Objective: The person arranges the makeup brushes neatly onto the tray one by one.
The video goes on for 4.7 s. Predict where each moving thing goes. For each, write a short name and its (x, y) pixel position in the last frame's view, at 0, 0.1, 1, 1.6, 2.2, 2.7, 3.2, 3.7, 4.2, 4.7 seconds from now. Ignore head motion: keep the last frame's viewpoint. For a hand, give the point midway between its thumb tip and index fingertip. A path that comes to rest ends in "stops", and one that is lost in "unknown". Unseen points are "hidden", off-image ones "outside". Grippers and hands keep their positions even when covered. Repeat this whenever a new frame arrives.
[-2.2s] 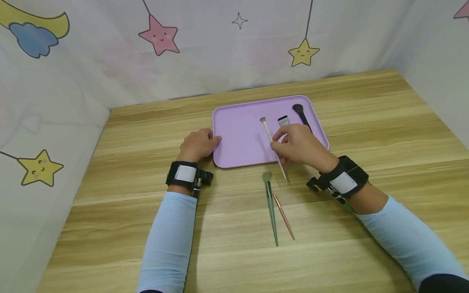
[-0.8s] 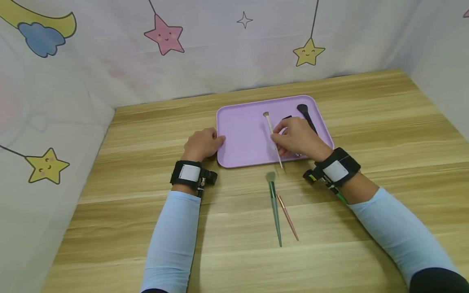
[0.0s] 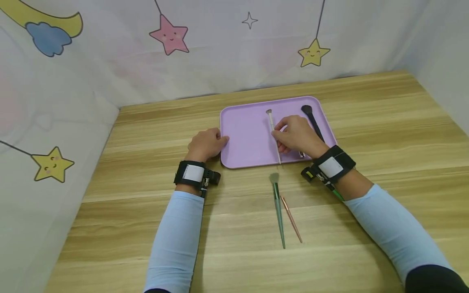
right hand: (269, 134) (269, 133) (269, 139) (269, 140) (271, 146) (272, 151) (275, 154) (277, 160) (278, 165) (278, 169)

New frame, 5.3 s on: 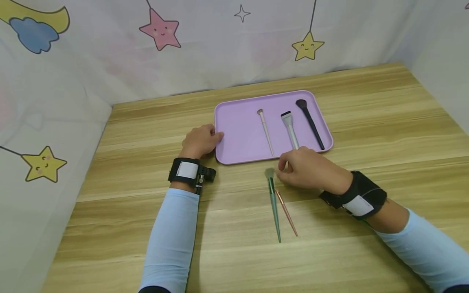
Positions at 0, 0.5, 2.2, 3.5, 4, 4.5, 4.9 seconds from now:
thin rose-gold makeup brush: (287, 212) (287, 212) (292, 208) hidden (269, 166) (265, 164) (263, 162)
right hand: (274, 172) (275, 178) (287, 203) unknown

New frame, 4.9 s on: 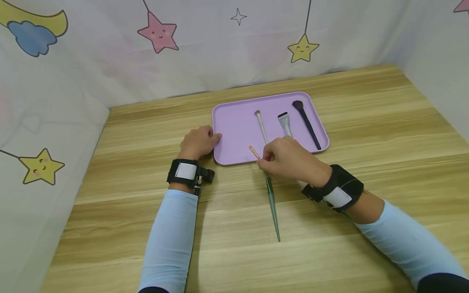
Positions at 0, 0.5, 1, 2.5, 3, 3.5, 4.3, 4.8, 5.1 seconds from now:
thin rose-gold makeup brush: (261, 162) (260, 159) (260, 157) (257, 150) (255, 149) (253, 146) (248, 141) stops
right hand: (258, 166) (257, 163) (256, 158) (254, 150) (252, 146) (250, 143) (251, 152) stops

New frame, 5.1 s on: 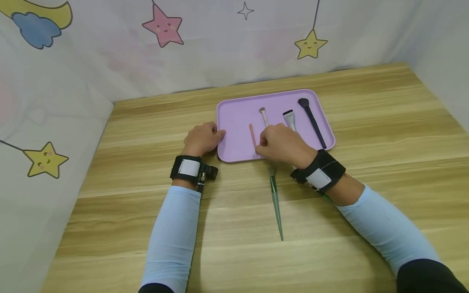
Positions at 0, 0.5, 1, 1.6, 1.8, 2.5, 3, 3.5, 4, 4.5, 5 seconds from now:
green makeup brush: (276, 203) (276, 203) (276, 203) (276, 203) (276, 203) (276, 203) (277, 203) (282, 199) (275, 182) (268, 169) (260, 157)
right hand: (258, 151) (260, 155) (263, 160) (265, 164) (267, 167) (273, 174) (272, 186) (274, 192) (272, 179) (264, 167) (255, 155)

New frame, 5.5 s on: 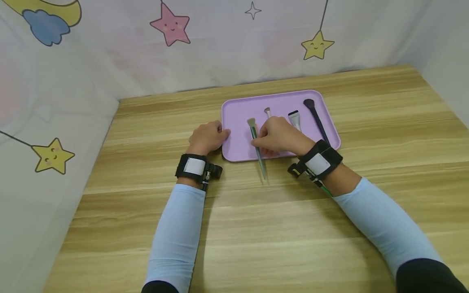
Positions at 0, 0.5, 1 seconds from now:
green makeup brush: (258, 149) (248, 138) hidden
right hand: (253, 146) (243, 138) unknown

